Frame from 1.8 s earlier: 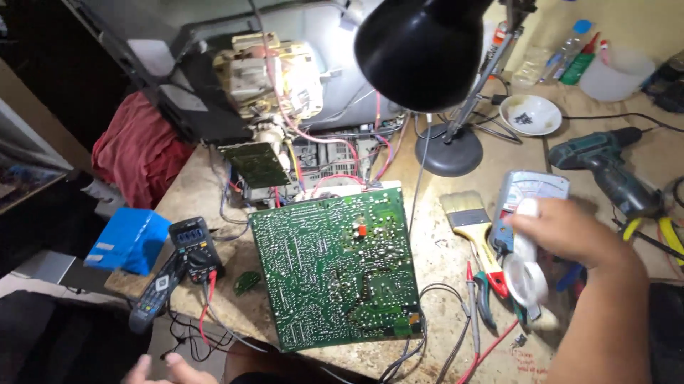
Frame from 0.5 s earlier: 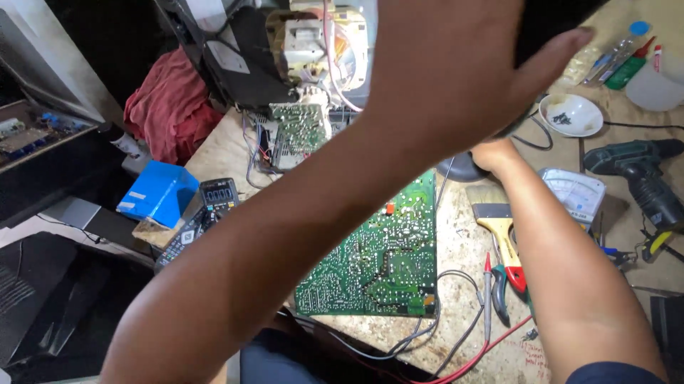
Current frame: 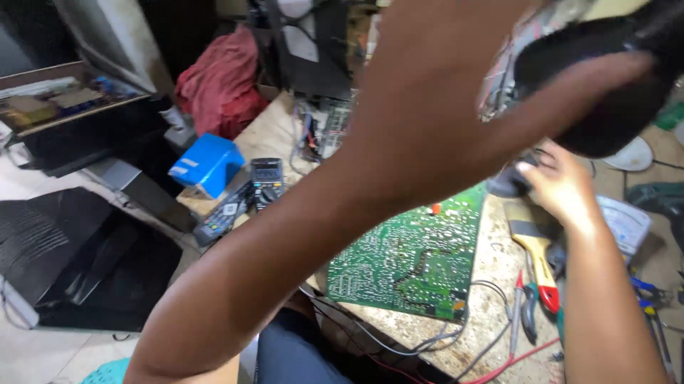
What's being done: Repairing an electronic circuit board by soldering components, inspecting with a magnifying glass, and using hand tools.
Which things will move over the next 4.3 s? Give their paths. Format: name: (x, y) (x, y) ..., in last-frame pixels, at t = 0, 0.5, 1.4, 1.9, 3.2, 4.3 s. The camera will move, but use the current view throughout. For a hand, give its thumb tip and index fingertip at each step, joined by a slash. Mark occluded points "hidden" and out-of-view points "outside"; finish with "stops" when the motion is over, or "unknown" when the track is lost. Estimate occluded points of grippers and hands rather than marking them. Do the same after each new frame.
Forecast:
black remote control: (226, 214) (226, 214) (236, 207) (233, 206) (225, 206) (230, 200)
small green circuit board: (307, 229) (307, 229) (307, 229) (307, 229) (303, 240) (302, 245)
right hand: (544, 165)/(558, 148) (542, 224)/(545, 220) (551, 230)/(553, 226) (551, 229)/(552, 226) (537, 232)/(540, 228) (531, 233)/(533, 229)

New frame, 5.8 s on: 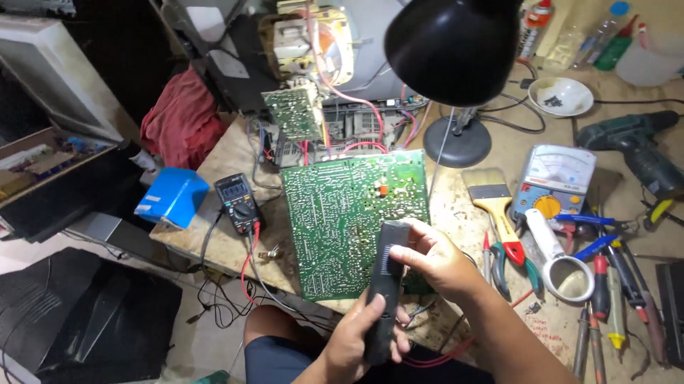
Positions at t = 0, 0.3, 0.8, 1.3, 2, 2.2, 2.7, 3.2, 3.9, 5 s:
black remote control: (385, 290) (384, 289) (383, 289) (414, 252) (413, 250) (413, 250) (414, 251) (412, 251) (238, 268) (210, 210)
left hand: (382, 299)/(395, 294) (371, 291)/(406, 294) (376, 299)/(397, 291) (419, 294)/(404, 264) (421, 285)/(421, 238) (420, 287)/(420, 238) (420, 287)/(420, 240) (418, 287)/(418, 240) (261, 293)/(228, 265) (216, 227)/(216, 219)
right hand: (391, 253)/(384, 234) (398, 253)/(383, 230) (395, 256)/(383, 231) (440, 221)/(405, 211) (431, 228)/(403, 214) (432, 229)/(403, 214) (432, 230)/(404, 214) (433, 229)/(402, 215) (405, 259)/(386, 234) (498, 288)/(497, 284)

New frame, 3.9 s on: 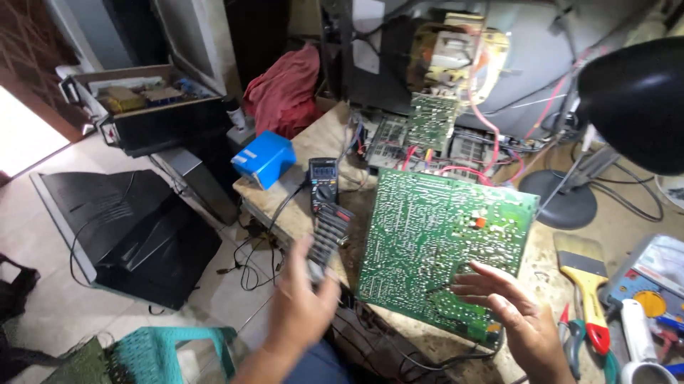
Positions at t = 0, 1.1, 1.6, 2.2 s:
black remote control: (326, 243) (293, 181) (292, 181) (283, 184)
red and grey test probe: (563, 329) (563, 329) (576, 357) (643, 363)
left hand: (331, 274)/(310, 237) (293, 198)/(295, 190) (292, 203)/(294, 196) (277, 205)/(280, 192)
right hand: (490, 298)/(471, 265) (573, 368)/(569, 363) outside/(569, 379) outside/(610, 382)

